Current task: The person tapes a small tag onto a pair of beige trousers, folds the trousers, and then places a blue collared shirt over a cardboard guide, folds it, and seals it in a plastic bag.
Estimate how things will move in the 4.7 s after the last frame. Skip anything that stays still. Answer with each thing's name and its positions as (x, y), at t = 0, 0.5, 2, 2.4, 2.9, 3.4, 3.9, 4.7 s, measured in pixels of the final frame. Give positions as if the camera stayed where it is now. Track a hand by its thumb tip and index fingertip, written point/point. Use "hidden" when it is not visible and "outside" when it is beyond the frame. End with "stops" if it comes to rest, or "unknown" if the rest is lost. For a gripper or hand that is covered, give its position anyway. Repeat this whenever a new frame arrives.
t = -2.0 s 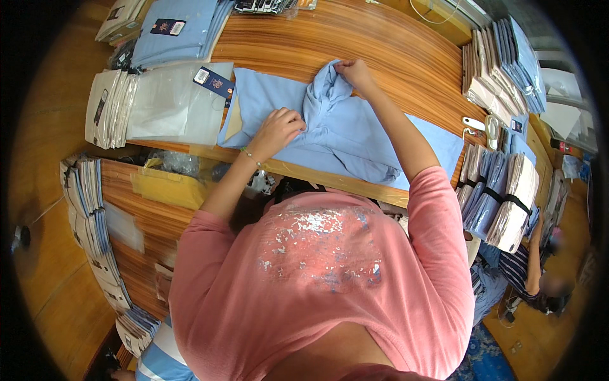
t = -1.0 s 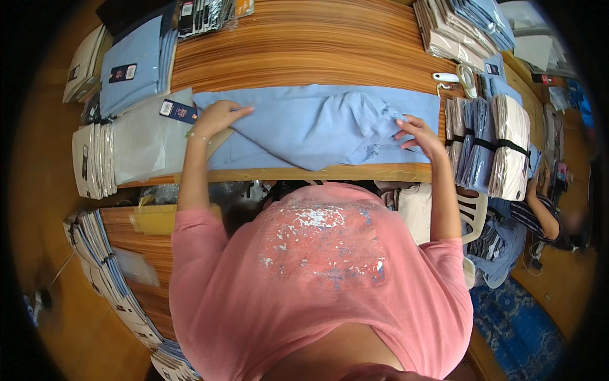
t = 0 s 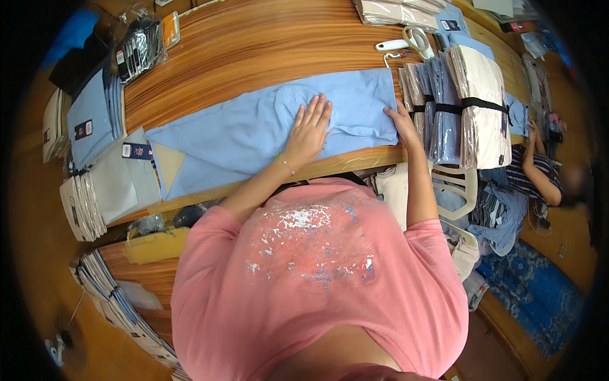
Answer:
light blue garment with hang tag: (281, 129) (250, 136) (250, 141) (251, 141) (248, 139) (247, 139) (247, 139) (230, 119)
left hand: (330, 130)/(327, 104) (291, 119)/(281, 108) (299, 167)/(297, 151) (198, 161)/(193, 154) (200, 158)/(198, 154) (197, 156)/(197, 153) (188, 154)/(192, 151) (171, 123)/(164, 119)
right hand: (385, 109)/(386, 97) (340, 114)/(331, 99) (332, 97)/(326, 91) (239, 94)/(244, 89) (234, 95)/(241, 95) (227, 91)/(224, 91) (227, 87)/(222, 78) (247, 58)/(249, 52)

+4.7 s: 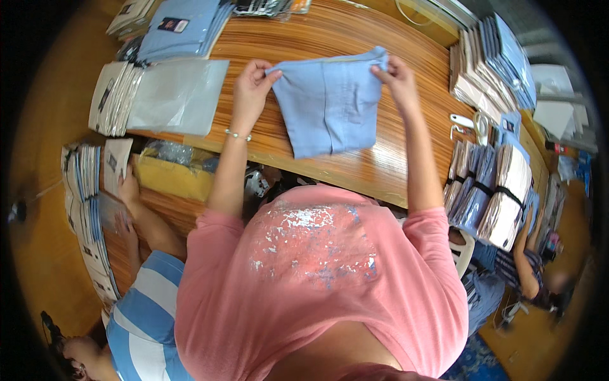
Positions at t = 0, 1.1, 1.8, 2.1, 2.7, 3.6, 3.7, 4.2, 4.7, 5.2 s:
light blue garment with hang tag: (329, 105) (352, 136) stops
left hand: (278, 73)/(273, 65) (308, 165)/(307, 165) (344, 150)/(343, 146) (347, 155)/(347, 151) (348, 157)/(349, 153) (347, 156)/(348, 152) (348, 157)/(348, 151) (285, 131)/(284, 130) (210, 114)/(208, 113) (184, 79)/(177, 74)
right hand: (370, 68)/(374, 64) (378, 187)/(382, 183) (366, 160)/(368, 156) (366, 157)/(366, 156) (363, 156)/(364, 154) (360, 156)/(363, 155) (366, 156)/(369, 154) (393, 194)/(390, 180) (412, 129)/(407, 122) (254, 138)/(246, 130)

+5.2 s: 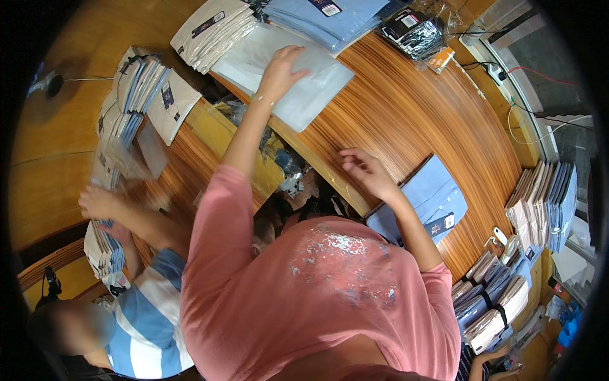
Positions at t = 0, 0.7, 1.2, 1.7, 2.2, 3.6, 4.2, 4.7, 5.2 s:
clear plastic bag: (285, 78) (366, 93) (433, 121) (466, 177) (494, 166) (474, 155) (462, 154) (438, 180) (431, 190)
left hand: (305, 64)/(301, 54) (390, 157)/(393, 146) (407, 142)/(412, 142) (451, 122)/(454, 114) (458, 144)/(458, 142) (435, 150)/(430, 151) (419, 158)/(414, 154) (393, 186)/(392, 181) (384, 194)/(379, 193)
right hand: (348, 167)/(343, 155) (395, 130)/(380, 122) (451, 183)/(448, 163) (463, 234)/(465, 213) (466, 205)/(448, 187) (465, 201)/(463, 205) (457, 206)/(457, 207) (424, 232)/(427, 233) (416, 243)/(415, 247)

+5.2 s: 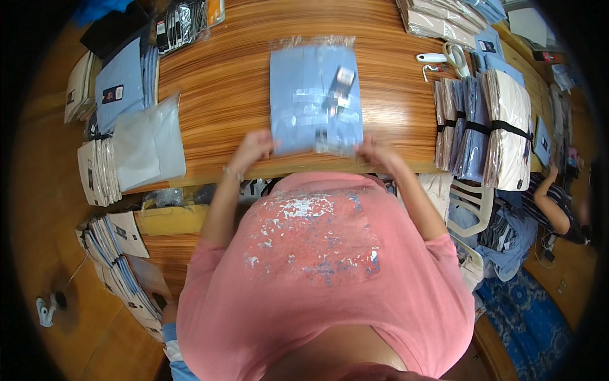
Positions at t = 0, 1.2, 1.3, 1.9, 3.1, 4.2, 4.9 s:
light blue garment with hang tag: (316, 100) (339, 65) (335, 68) stops
clear plastic bag: (315, 95) (334, 77) (334, 78) (335, 80) (335, 85) (332, 79) (331, 80)
left hand: (279, 143)/(278, 145) (335, 138)/(342, 136) (334, 145)/(341, 142) (327, 135)/(333, 125) (340, 110)/(350, 93) unknown
right hand: (355, 147)/(358, 150) (367, 97)/(374, 83) (365, 98)/(371, 83) (344, 110)/(334, 98) (316, 136)/(311, 126) (346, 140)/(344, 134) (347, 154)/(345, 146)

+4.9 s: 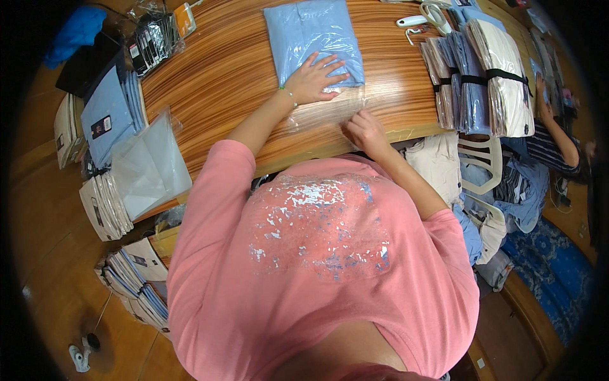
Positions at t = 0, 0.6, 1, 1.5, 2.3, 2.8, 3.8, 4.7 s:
light blue garment with hang tag: (313, 46) (313, 46) (313, 46) (313, 46) (323, 49) (322, 45) (320, 42) (324, 34)
clear plastic bag: (317, 62) (319, 63) (323, 70) (323, 69) (318, 51) (318, 47) (317, 44) (320, 38)
left hand: (337, 95)/(349, 75) (337, 98)/(351, 80) (299, 126)/(308, 114) (292, 115)/(290, 109) (276, 58)/(283, 60) (273, 50)/(275, 54) (283, 52)/(279, 49) (304, 61)/(289, 47)
right hand: (351, 132)/(347, 124) (378, 126)/(370, 117) (379, 96)/(371, 88) (371, 101)/(370, 95) (366, 60)/(364, 62) (364, 53)/(361, 53) (360, 51)/(356, 51) (342, 50)/(349, 39)

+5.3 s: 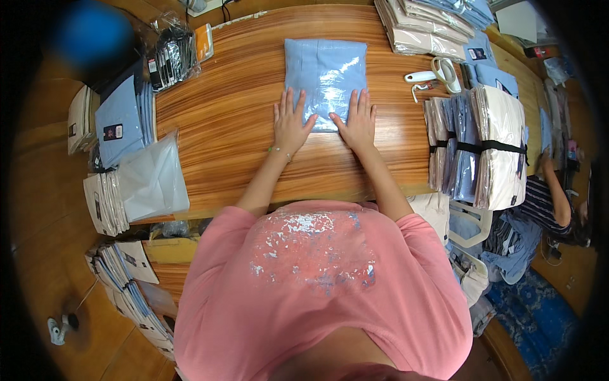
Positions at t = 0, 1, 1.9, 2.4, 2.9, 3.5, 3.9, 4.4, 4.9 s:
light blue garment with hang tag: (325, 85) (325, 85) (325, 85) (327, 83) (326, 86) (326, 86) (326, 86) (328, 91) (309, 105)
clear plastic bag: (325, 86) (323, 85) (327, 79) (326, 82) (328, 81) (325, 79) (324, 97) (328, 100) (300, 96)
left hand: (315, 114)/(301, 91) (284, 84)/(284, 87) (320, 108)/(299, 83) (293, 93)/(277, 79) (285, 81)/(283, 83) (275, 81)/(278, 84) (285, 144)/(278, 147) (310, 134)/(304, 114) (277, 112)/(272, 100)
right hand: (331, 114)/(357, 91) (346, 113)/(360, 93) (331, 115)/(346, 91) (350, 105)/(368, 87) (366, 98)/(367, 97) (381, 96)/(380, 97) (366, 148)/(371, 149) (366, 116)/(374, 116) (379, 83)/(393, 61)

